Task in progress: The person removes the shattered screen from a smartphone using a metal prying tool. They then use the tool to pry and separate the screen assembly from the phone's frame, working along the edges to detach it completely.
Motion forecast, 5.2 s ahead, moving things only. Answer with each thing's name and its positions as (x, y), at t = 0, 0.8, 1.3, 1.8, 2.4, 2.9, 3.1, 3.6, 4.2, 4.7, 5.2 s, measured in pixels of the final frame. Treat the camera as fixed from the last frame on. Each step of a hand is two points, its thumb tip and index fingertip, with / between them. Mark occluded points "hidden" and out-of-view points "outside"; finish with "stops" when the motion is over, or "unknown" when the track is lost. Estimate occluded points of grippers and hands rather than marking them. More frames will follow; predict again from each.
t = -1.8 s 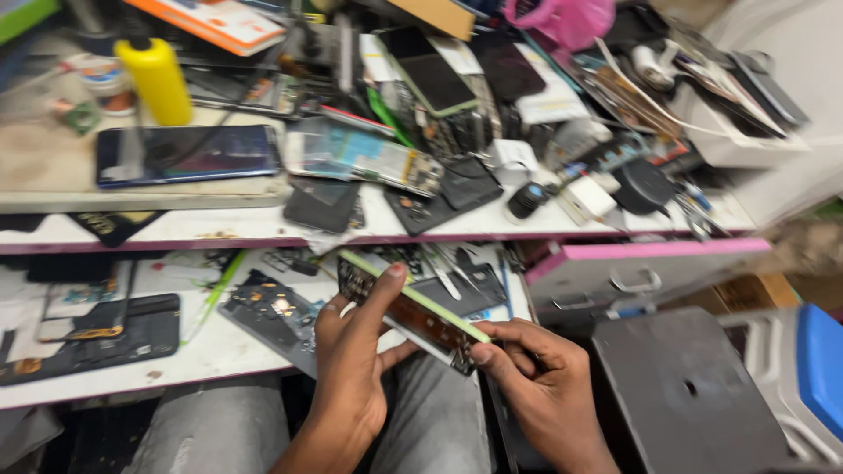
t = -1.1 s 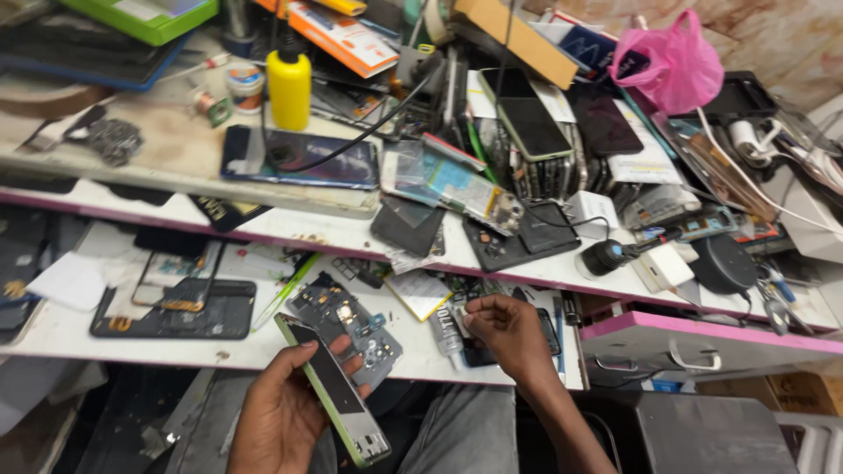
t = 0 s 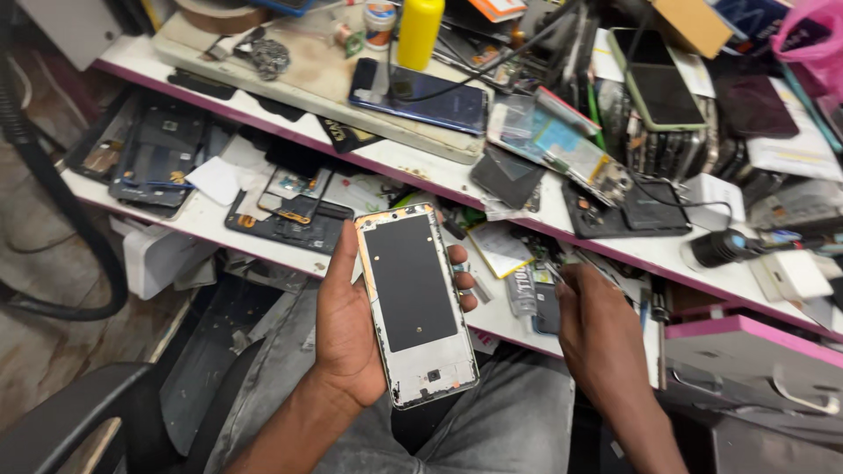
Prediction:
green-edged smartphone frame: (416, 305) (406, 268) (388, 259) (394, 250) (442, 267) (416, 276) (407, 275) (416, 282) (435, 292) stops
curved metal tweezers: (558, 274) (487, 409) (477, 431) (475, 408) (492, 410) (496, 408) (492, 407) (485, 396) (466, 408) (461, 415) (478, 420)
left hand: (341, 223)/(436, 222) (272, 184)/(427, 153) (213, 196)/(388, 124) (240, 190)/(391, 145) (342, 172)/(475, 178) (316, 188)/(419, 201) (299, 202)/(400, 201) (307, 206)/(408, 209) (354, 195)/(448, 215) (372, 192)/(464, 224) (361, 199)/(441, 223)
right hand: (562, 291)/(569, 279) (464, 420)/(454, 394) (481, 434)/(471, 423) (482, 416)/(487, 392) (493, 410)/(465, 387) (491, 416)/(467, 387) (478, 401)/(469, 387) (480, 395)/(483, 379) (464, 422)/(471, 401) (457, 426)/(463, 404) (460, 423)/(455, 403)

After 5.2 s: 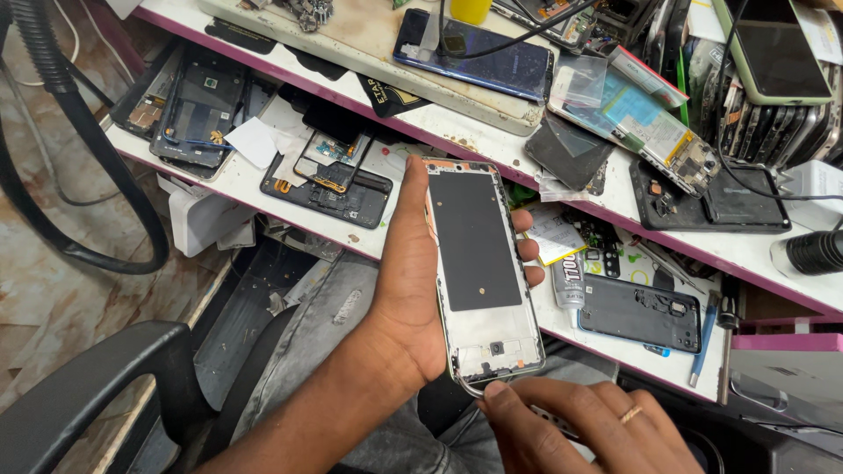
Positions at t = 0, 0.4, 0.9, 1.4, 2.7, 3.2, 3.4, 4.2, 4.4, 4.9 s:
green-edged smartphone frame: (482, 271) (463, 262) (461, 264) (485, 265) (459, 271) (466, 264) (469, 264) (455, 256) (454, 261) (439, 247)
curved metal tweezers: (524, 409) (504, 392) (507, 383) (502, 398) (502, 389) (510, 388) (508, 394) (504, 386) (515, 373) (510, 384)
left hand: (409, 156)/(496, 188) (367, 168)/(472, 188) (358, 169)/(470, 185) (407, 148)/(507, 180) (356, 193)/(454, 198) (370, 164)/(490, 197) (373, 162)/(488, 190) (354, 165)/(461, 178) (351, 169)/(455, 179) (328, 167)/(439, 160)
right hand: (500, 407)/(498, 387) (487, 395)/(504, 385) (496, 388)/(516, 370) (492, 406)/(504, 385) (498, 389)/(512, 381) (498, 389)/(515, 366) (492, 402)/(507, 371) (496, 394)/(512, 375) (507, 375)/(524, 365) (493, 386)/(511, 360)

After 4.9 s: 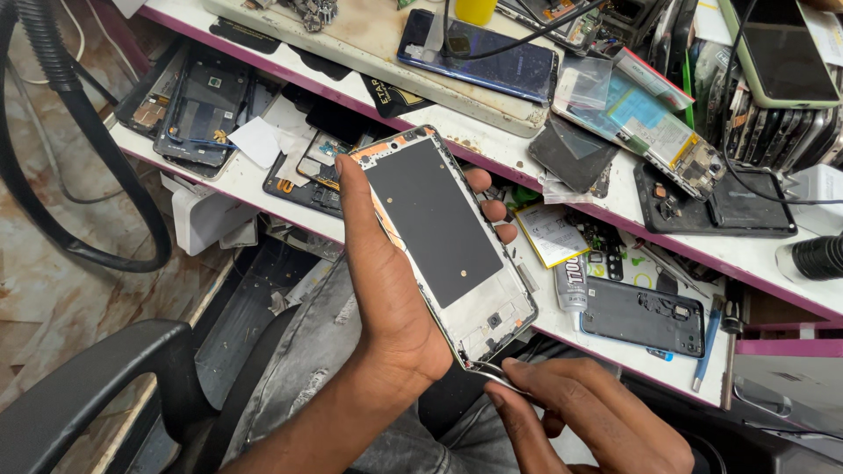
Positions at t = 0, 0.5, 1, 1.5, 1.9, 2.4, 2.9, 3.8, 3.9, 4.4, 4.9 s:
green-edged smartphone frame: (441, 248) (430, 246) (426, 246) (428, 247) (431, 247) (454, 252) (471, 266) (474, 275) (473, 276) (483, 255) (463, 241)
curved metal tweezers: (511, 386) (511, 380) (506, 383) (504, 385) (502, 385) (501, 388) (586, 332) (628, 281) (629, 280) (623, 292) (547, 347)
left hand: (330, 165)/(442, 160) (318, 179)/(428, 162) (313, 178)/(424, 161) (315, 176)/(423, 167) (317, 173)/(424, 166) (377, 158)/(474, 169) (401, 162)/(491, 186) (408, 171)/(497, 204) (408, 172)/(495, 203) (405, 155)/(506, 160) (376, 143)/(482, 149)
right hand: (494, 388)/(513, 362) (497, 383)/(515, 361) (501, 387)/(516, 368) (500, 386)/(512, 367) (497, 384)/(512, 371) (495, 389)/(507, 376) (581, 334)/(596, 337) (619, 279)/(623, 269) (626, 282)/(625, 264) (615, 301)/(604, 283) (543, 364)/(560, 380)

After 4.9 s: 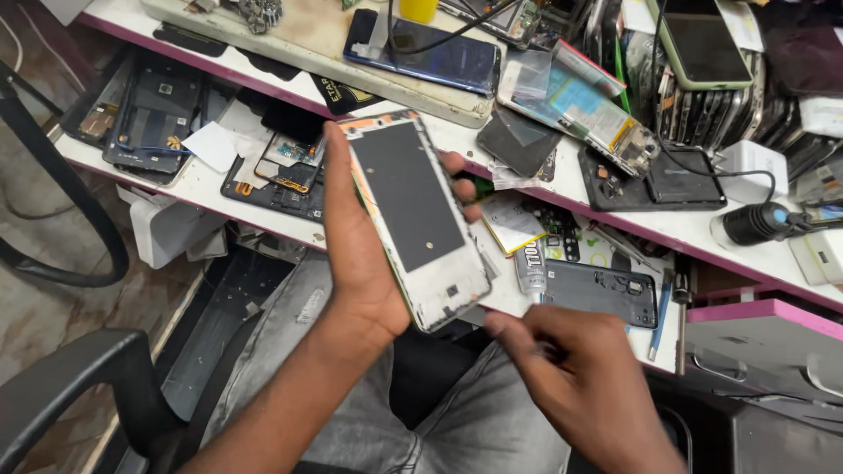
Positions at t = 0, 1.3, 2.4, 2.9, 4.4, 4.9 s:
green-edged smartphone frame: (414, 221) (405, 229) (433, 244) (452, 242) (419, 203) (409, 192)
curved metal tweezers: (507, 323) hidden (606, 275) (572, 247) (571, 260) (556, 268)
left hand: (320, 129)/(425, 131) (317, 143)/(413, 157) (347, 151)/(434, 170) (364, 146)/(467, 144) (310, 119)/(440, 103) (297, 111)/(429, 95)
right hand: (503, 339)/(521, 353) (433, 391)/(421, 377) (610, 282)/(605, 260) (563, 258)/(575, 241) (568, 265)/(583, 255) (546, 282)/(546, 267)

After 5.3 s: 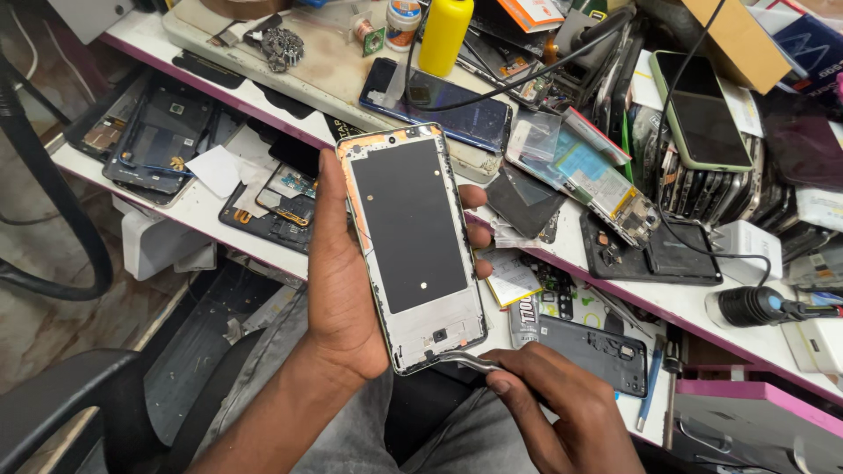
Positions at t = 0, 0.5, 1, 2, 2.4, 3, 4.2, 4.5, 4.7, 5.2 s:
green-edged smartphone frame: (412, 248) (429, 241) (387, 212) (424, 246) (429, 250) (398, 231) (419, 247) (415, 246) (387, 227) (405, 230)
curved metal tweezers: (477, 363) (481, 368) (482, 355) (469, 366) (469, 362) (465, 368) (464, 368) (465, 376) (448, 386) (464, 367)
left hand: (313, 161)/(439, 159) (332, 145)/(456, 143) (279, 148)/(393, 117) (339, 151)/(438, 164) (346, 155)/(441, 172) (301, 149)/(409, 143) (332, 158)/(434, 164) (318, 166)/(413, 161) (290, 157)/(394, 150) (305, 157)/(421, 148)
right hand: (495, 378)/(492, 364) (487, 376)/(483, 382) (485, 371)/(479, 362) (475, 378)/(461, 370) (471, 377)/(466, 378) (466, 383)/(459, 377) (464, 382)/(464, 388) (466, 399)/(464, 406) (456, 406)/(455, 402) (462, 381)/(458, 368)

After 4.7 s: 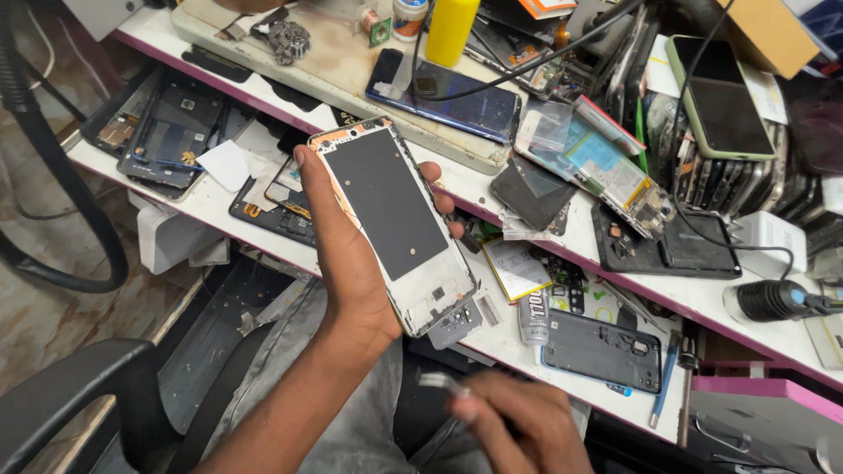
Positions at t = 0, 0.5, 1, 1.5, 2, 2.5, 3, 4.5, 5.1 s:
green-edged smartphone frame: (393, 226) (410, 231) (411, 232) (409, 229) (429, 243) (410, 232) (407, 229) (370, 216) (389, 218)
curved metal tweezers: (456, 387) (472, 369) (474, 364) (461, 373) (452, 380) (454, 380) (450, 376) (445, 391) (474, 361)
left hand: (293, 157)/(399, 148) (307, 156)/(427, 146) (308, 155)/(429, 142) (310, 158)/(430, 141) (340, 160)/(455, 157) (308, 161)/(427, 147) (304, 162)/(425, 143) (251, 209)/(357, 137) (254, 186)/(399, 125)
right hand: (463, 408)/(463, 403) (470, 382)/(467, 369) (474, 377)/(471, 360) (462, 386)/(452, 392) (454, 394)/(441, 417) (450, 396)/(442, 396) (449, 390)/(436, 398) (448, 406)/(432, 434) (478, 376)/(471, 370)

